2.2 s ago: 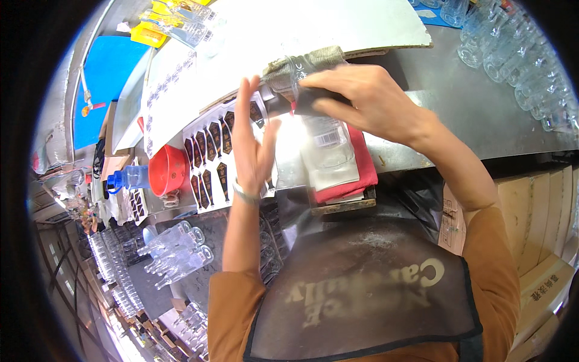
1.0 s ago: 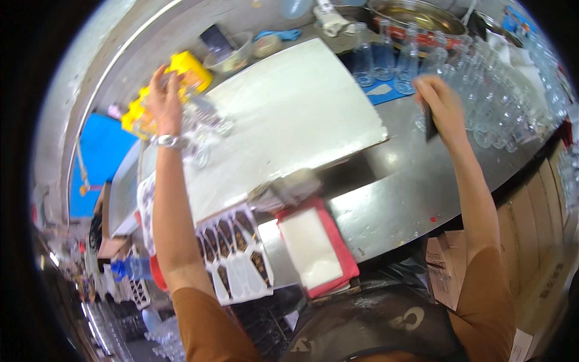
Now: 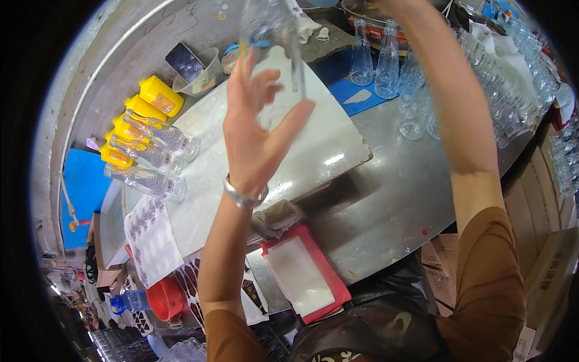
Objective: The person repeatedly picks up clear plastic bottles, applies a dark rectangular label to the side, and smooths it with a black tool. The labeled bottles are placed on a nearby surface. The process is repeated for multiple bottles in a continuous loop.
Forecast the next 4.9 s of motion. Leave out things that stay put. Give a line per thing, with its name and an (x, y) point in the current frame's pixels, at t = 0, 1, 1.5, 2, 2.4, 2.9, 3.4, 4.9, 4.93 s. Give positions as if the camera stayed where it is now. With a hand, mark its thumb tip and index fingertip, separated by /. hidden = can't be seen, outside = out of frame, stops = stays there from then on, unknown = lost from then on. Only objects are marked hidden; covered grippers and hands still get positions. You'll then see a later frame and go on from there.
clear bottle: (271, 54) (288, 260) (289, 261) (294, 258) (293, 260) (277, 281) (287, 267) stops
clear bottle: (362, 56) (381, 203) (367, 202) stops
black squeegee card: (362, 91) (417, 202) (401, 217) (371, 284) (353, 296) (327, 312) (333, 277) (339, 296) (339, 296)
dark tie-shaped label: (252, 294) (252, 294) (252, 294) (252, 294) (256, 312) (288, 300) (307, 273) (295, 271) (296, 271)
left hand: (309, 110)/(250, 56) (292, 279)/(263, 256) (292, 284)/(264, 254) (268, 315)/(264, 309) (257, 319)/(260, 313) (290, 347)/(288, 308) (304, 274)/(257, 248) (291, 264)/(275, 238) (291, 264)/(275, 237)
right hand: outside (391, 158)/(387, 142) (375, 173)/(366, 143) (348, 258)/(342, 246) (334, 293)/(318, 263) (307, 295)/(298, 289) (288, 259)/(295, 249) (305, 274)/(302, 245) (305, 273)/(302, 245)

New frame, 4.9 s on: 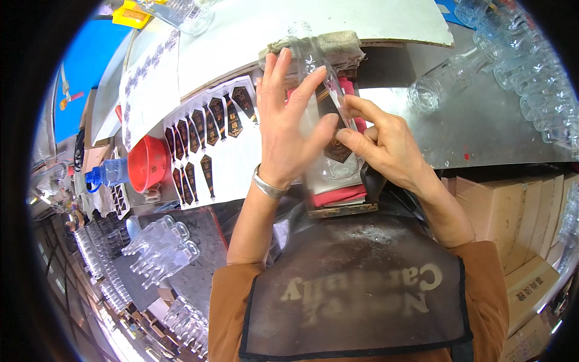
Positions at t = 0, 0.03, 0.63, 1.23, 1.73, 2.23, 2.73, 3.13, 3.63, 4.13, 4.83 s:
black squeegee card: (373, 179) (373, 179) (383, 176) (368, 130) (369, 131) (387, 187) (387, 188) (387, 187) (402, 153) (336, 42) (339, 138)
left hand: (329, 117)/(325, 72) (329, 117)/(326, 71) (325, 136)/(291, 97) (342, 145)/(297, 96) (344, 146)/(299, 95) (326, 145)/(303, 106) (326, 144)/(303, 106) (325, 143)/(302, 105) (327, 144)/(298, 105) (331, 144)/(298, 104) (282, 72)/(316, 79)
right hand: (343, 134)/(347, 102) (343, 134)/(347, 101) (353, 116)/(348, 96) (317, 71)/(327, 93) (320, 71)/(323, 92) (347, 138)/(344, 117) (347, 142)/(344, 118) (346, 141)/(342, 115) (388, 98)/(371, 102) (340, 46)/(322, 18) (371, 142)/(353, 135)

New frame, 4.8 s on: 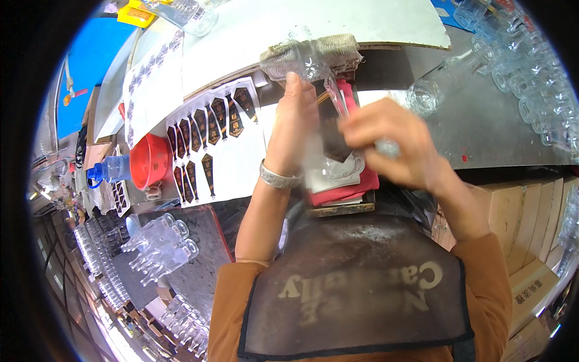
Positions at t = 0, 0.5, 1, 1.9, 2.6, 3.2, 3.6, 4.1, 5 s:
black squeegee card: (337, 138) (380, 127) (364, 118) (356, 68) (323, 167) (324, 129) (342, 198) (334, 38) (366, 77)
left hand: (283, 73)/(316, 81) (309, 65)/(328, 86) (302, 69)/(330, 80) (293, 101)/(292, 81) (341, 173)/(289, 119) (325, 174)/(290, 117) (330, 176)/(298, 119) (333, 174)/(289, 117) (346, 171)/(303, 119)
right hand: (368, 143)/(351, 135) (392, 118)/(379, 105) (319, 74)/(332, 90) (355, 61)/(345, 36) (340, 174)/(321, 166) (356, 139)/(340, 133) (352, 196)/(341, 192) (344, 48)/(334, 31) (383, 57)/(363, 53)

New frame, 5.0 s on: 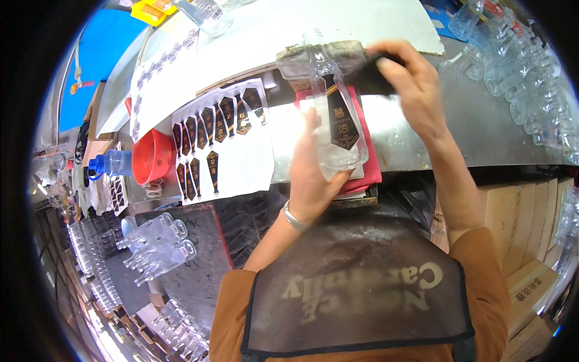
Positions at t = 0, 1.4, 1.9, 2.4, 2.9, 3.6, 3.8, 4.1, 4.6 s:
black squeegee card: (371, 76) (403, 165) (405, 166) (408, 170) (406, 167) (388, 169) (382, 170) (384, 172) (387, 175)
transparent barcode label: hidden (171, 75) (171, 75) (171, 75) (171, 75) (187, 89) (211, 84) (328, 102) (334, 116)
left hand: (350, 166)/(312, 114) (202, 73)/(182, 70) (210, 72)/(191, 70) (146, 154)/(144, 156) (184, 91)/(165, 83) (195, 96)/(194, 91) (209, 92)/(208, 82) (339, 150)/(330, 102) (329, 132)/(330, 97)
right hand: (386, 59)/(368, 56) (389, 127)/(389, 113) (391, 132)/(390, 116) (394, 135)/(392, 121) (391, 136)/(390, 121) (368, 172)/(373, 123) (362, 161)/(363, 118) (358, 161)/(357, 120) (363, 138)/(360, 115)

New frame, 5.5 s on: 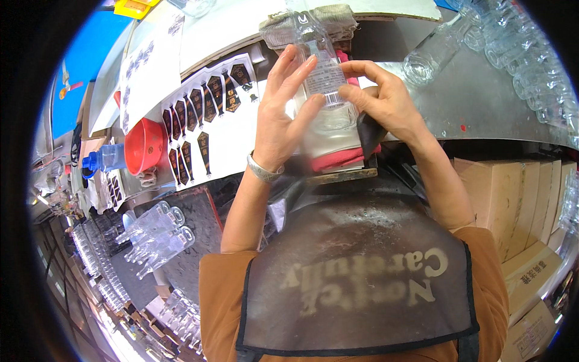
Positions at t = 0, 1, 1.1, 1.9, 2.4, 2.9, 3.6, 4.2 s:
clear bottle: (321, 77) (324, 79) (322, 76) (318, 66) (319, 75) (328, 78) (169, 46) (177, 4)
black squeegee card: (369, 132) (331, 46) (356, 35) (305, 113) (362, 44) (324, 44) (504, 141) (466, 71)
transparent barcode label: (325, 84) (328, 86) (328, 85) (322, 76) (318, 87) (325, 83) (167, 46) (182, 8)
left hand: (321, 99)/(315, 61) (340, 138)/(291, 70) (344, 134)/(281, 73) (339, 136)/(271, 80) (324, 136)/(295, 85) (297, 102)/(252, 52) (114, 27)/(105, 24) unknown
right hand: (342, 88)/(342, 71) (336, 45)/(324, 24) (343, 36)/(333, 21) (334, 113)/(317, 115) (366, 67)/(359, 47) (327, 41)/(320, 25) (522, 92)/(502, 81) (457, 22)/(458, 5)

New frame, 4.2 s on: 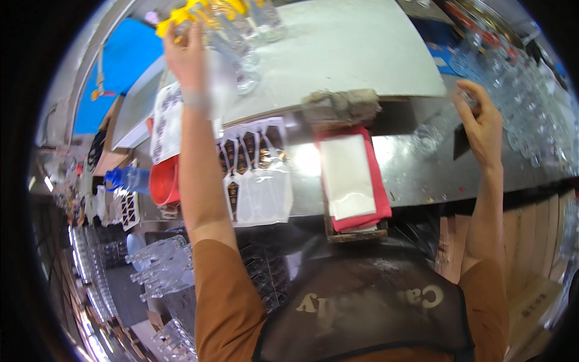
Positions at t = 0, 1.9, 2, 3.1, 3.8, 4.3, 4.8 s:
clear bottle: (226, 59) (233, 74) stops
clear bottle: (441, 125) (350, 146) (349, 146) (348, 145) (347, 148) (346, 149) (346, 152)
black squeegee card: (461, 142) (392, 216) (391, 216) (388, 210) (391, 203) (382, 212) (391, 210)
dark tie-shaped label: (267, 152) (267, 152) (267, 152) (287, 178) (355, 158) (350, 160) (351, 161)
left hand: (199, 23)/(178, 23) (353, 179)/(330, 146) (351, 180)/(329, 146) (275, 184)/(282, 180) (349, 169)/(345, 139) (344, 169)/(346, 126) (339, 165)/(325, 123)
right hand: (455, 99)/(458, 81) (372, 170)/(366, 156) (372, 170)/(366, 157) (366, 205)/(369, 160) (367, 160)/(362, 144) (354, 171)/(362, 142) (363, 167)/(359, 148)

